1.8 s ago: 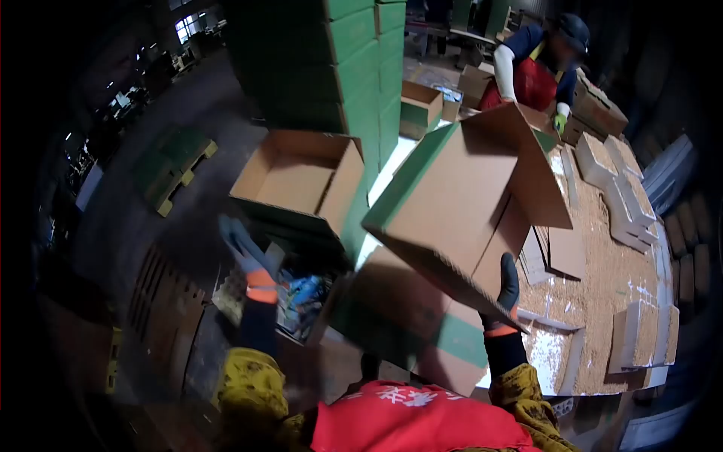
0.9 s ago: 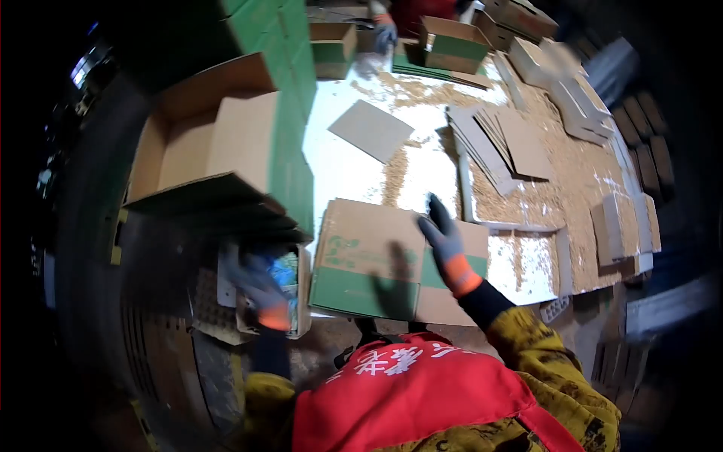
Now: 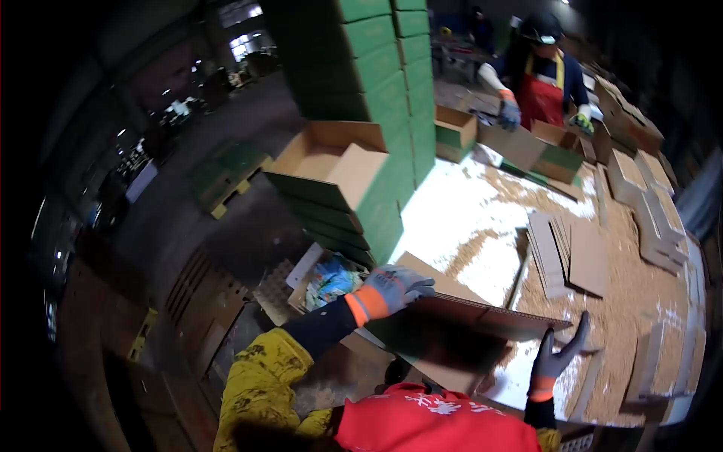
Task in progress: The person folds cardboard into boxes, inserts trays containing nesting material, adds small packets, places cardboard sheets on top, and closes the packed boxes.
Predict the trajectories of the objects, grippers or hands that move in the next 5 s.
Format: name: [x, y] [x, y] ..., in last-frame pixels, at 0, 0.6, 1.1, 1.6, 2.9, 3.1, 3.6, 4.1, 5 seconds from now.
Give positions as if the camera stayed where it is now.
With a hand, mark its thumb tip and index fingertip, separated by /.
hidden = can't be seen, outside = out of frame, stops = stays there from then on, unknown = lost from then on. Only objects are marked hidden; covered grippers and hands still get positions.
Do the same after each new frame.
green and brown cardboard box: [458, 333] [456, 293] [445, 321] [453, 310] [418, 314] [417, 319] [414, 317] [420, 317] [447, 332]
white foam tray of nesting material: [541, 293] [541, 293] [541, 293] [541, 293] [541, 293] [541, 293] [552, 275] [532, 281] [434, 310]
left hand: [418, 291]/[429, 279] [398, 250]/[385, 242] [415, 298]/[424, 306] [409, 267]/[400, 245] [389, 275]/[388, 259] [390, 274]/[389, 261] [387, 273]/[387, 259] [385, 272]/[386, 260] [361, 271]/[362, 258]
right hand: [553, 328]/[580, 312] [484, 364]/[488, 361] [454, 359]/[442, 341] [486, 324]/[478, 317] [451, 370]/[454, 348] [531, 337]/[534, 334] [548, 288]/[560, 293] [549, 308]/[546, 302] [476, 314]/[491, 294]

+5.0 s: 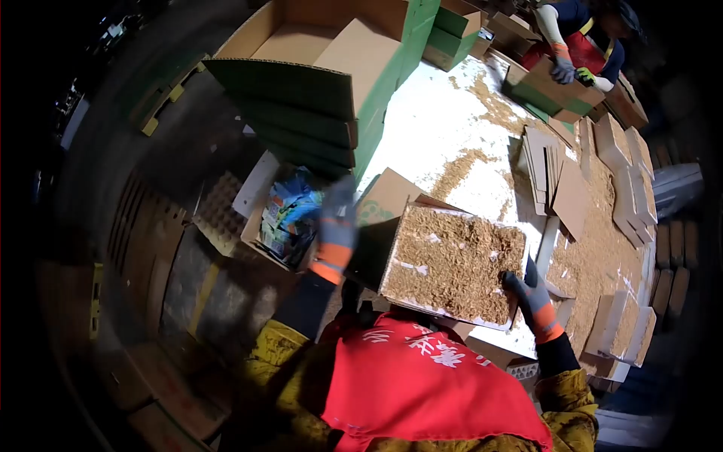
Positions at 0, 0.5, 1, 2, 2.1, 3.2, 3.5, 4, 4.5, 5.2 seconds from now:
green and brown cardboard box: [441, 271] [441, 271] [441, 271] [460, 267] [460, 264] [543, 115] [387, 20] [302, 21] stops
green and brown cardboard box: [382, 215] [382, 215] [382, 215] [382, 215] [382, 215] [382, 215] [382, 215] [382, 215] [425, 255] [473, 280]
brown cardboard sheet: [571, 198] [571, 198] [567, 193] [455, 265] [459, 261] [543, 131] [355, 6] [288, 11] stops
left hand: [349, 203]/[350, 184] [272, 215]/[262, 207] [266, 216]/[259, 213] [422, 246]/[407, 213] [422, 244]/[409, 213] [205, 110]/[197, 95] [206, 64]/[238, 54] [217, 83]/[206, 70] [417, 274]/[412, 240] [467, 288]/[467, 279]
right hand: [508, 276]/[517, 248] [520, 261]/[521, 249] [566, 230]/[565, 215] [448, 297]/[441, 268] [444, 297]/[435, 267] [578, 191]/[556, 166] [473, 63]/[459, 56] [419, 70]/[411, 61] [479, 294]/[480, 291] [519, 299]/[558, 260]

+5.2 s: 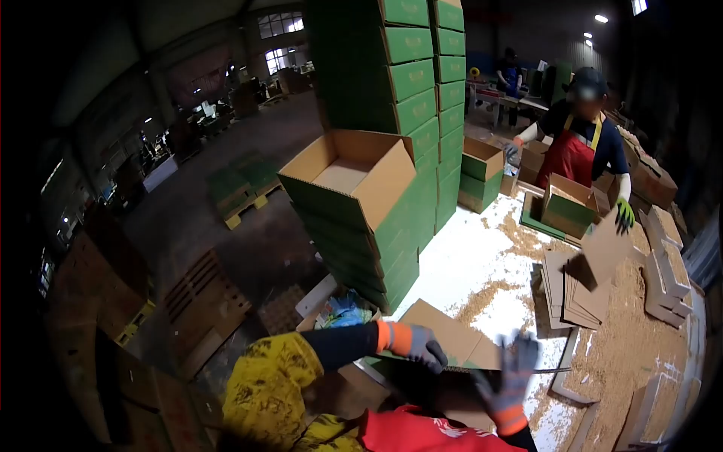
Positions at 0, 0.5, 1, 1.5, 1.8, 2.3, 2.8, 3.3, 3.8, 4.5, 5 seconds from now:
green and brown cardboard box: [469, 379] [457, 359] [455, 359] [468, 357] [444, 358] [436, 369] [445, 369] [455, 365] [460, 374] [463, 369] [463, 369]
white foam tray of nesting material: [582, 367] [582, 367] [582, 367] [582, 367] [582, 367] [575, 372] [541, 445] [542, 393] [469, 364] [459, 371] [453, 374]
left hand: [437, 365]/[443, 363] [432, 325]/[420, 319] [448, 348]/[445, 326] [418, 328]/[416, 308] [408, 318]/[409, 310] [401, 337]/[406, 327] [418, 330]/[416, 322] [426, 325]/[437, 321] [426, 323]/[434, 319] [329, 316]/[321, 312] [320, 314]/[312, 307]
right hand: [480, 376]/[505, 340] [493, 416]/[493, 401] [486, 343]/[501, 314] [531, 354]/[523, 349] [465, 417]/[471, 397] [575, 389]/[579, 400] outside [563, 433]/[566, 420] [502, 368]/[522, 354] [489, 370]/[495, 357] [519, 370]/[514, 354]

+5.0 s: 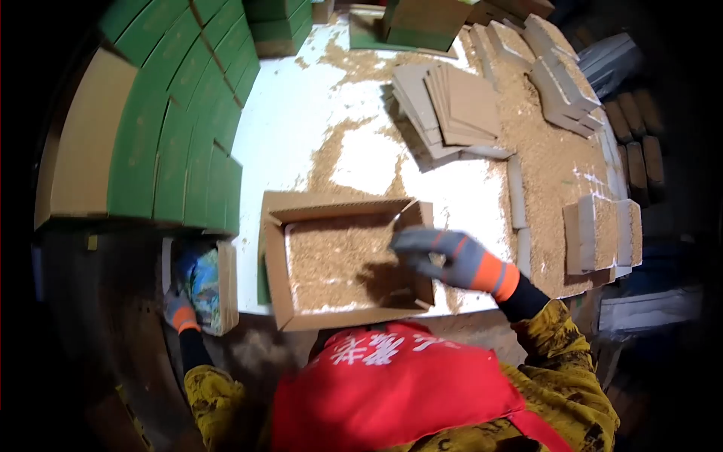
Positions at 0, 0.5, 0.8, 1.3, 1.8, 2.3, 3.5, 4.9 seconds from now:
green and brown cardboard box: [348, 262] [348, 262] [348, 262] [345, 269] [349, 259] [356, 261] [77, 114] [83, 103]
green and brown cardboard box: [271, 243] [271, 243] [271, 243] [271, 243] [271, 243] [271, 243] [271, 243] [350, 297]
brown cardboard sheet: [473, 99] [463, 97] [445, 110] [398, 220] [337, 272] [358, 267] hidden hidden
small printed packet: hidden [175, 293] [164, 282] [330, 298] hidden hidden hidden hidden
left hand: [181, 290]/[170, 289] [174, 299]/[171, 298] [170, 292]/[169, 292] [277, 278]/[243, 250] [264, 270]/[271, 250] [325, 285]/[300, 258] [82, 204]/[72, 196] [302, 249]/[295, 238]
right hand: [419, 261]/[401, 242] [445, 131]/[458, 114] [468, 115]/[469, 107] [483, 215]/[483, 205] [374, 297]/[355, 279] [396, 272]/[404, 250] [88, 129]/[118, 96] [382, 299]/[385, 257]

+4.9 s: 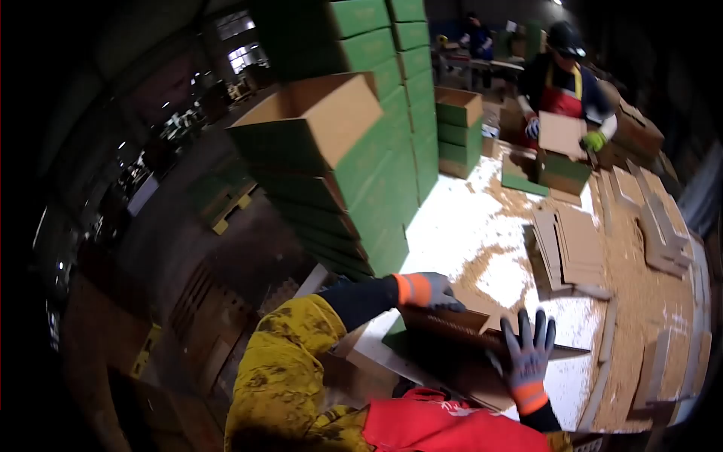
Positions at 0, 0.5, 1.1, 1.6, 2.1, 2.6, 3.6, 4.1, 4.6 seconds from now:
green and brown cardboard box: [474, 345] [460, 338] [452, 341] [467, 339] [458, 341] [458, 339] [468, 342] stops
white foam tray of nesting material: [610, 392] [610, 392] [610, 392] [610, 392] [604, 400] [610, 396] [462, 341] stops
left hand: [458, 304]/[452, 301] [459, 350]/[464, 334] [431, 309]/[406, 286] [421, 293]/[428, 291] [419, 316]/[419, 312] [415, 313]/[420, 305] [338, 313]/[330, 300] [327, 320]/[323, 310] [334, 305]/[330, 303]
right hand: [493, 352]/[508, 321] [484, 385]/[484, 360] [499, 368]/[502, 346] [484, 397]/[491, 379] [598, 439]/[599, 432] [604, 427]/[612, 426] [496, 361]/[515, 350] [560, 270]/[567, 264] [561, 262]/[565, 254]

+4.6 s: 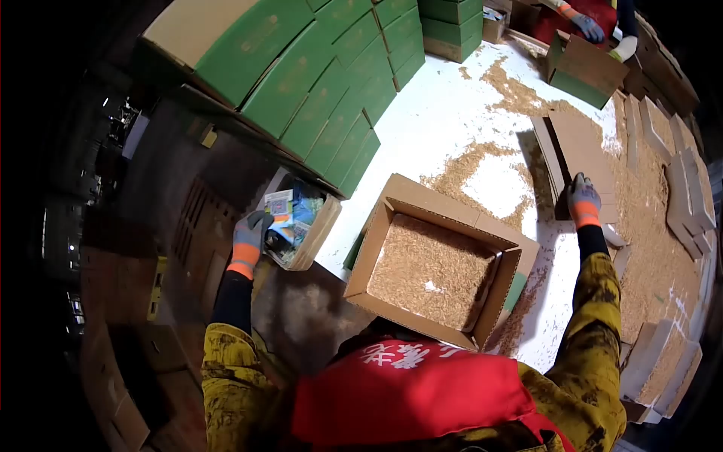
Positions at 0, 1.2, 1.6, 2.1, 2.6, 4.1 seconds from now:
brown cardboard sheet: [585, 158] [424, 260] [408, 275] [435, 269] [423, 261] hidden
small printed packet: [277, 207] [295, 200] hidden hidden hidden hidden
left hand: [270, 219]/[269, 217] [286, 209]/[285, 204] [322, 235]/[317, 218] [400, 261]/[399, 240] [350, 269]/[339, 251] [125, 98]/[139, 79]
right hand: [571, 185]/[579, 175] [458, 327]/[453, 315] [474, 316]/[470, 294] [460, 293]/[492, 276] [462, 291]/[482, 280] outside

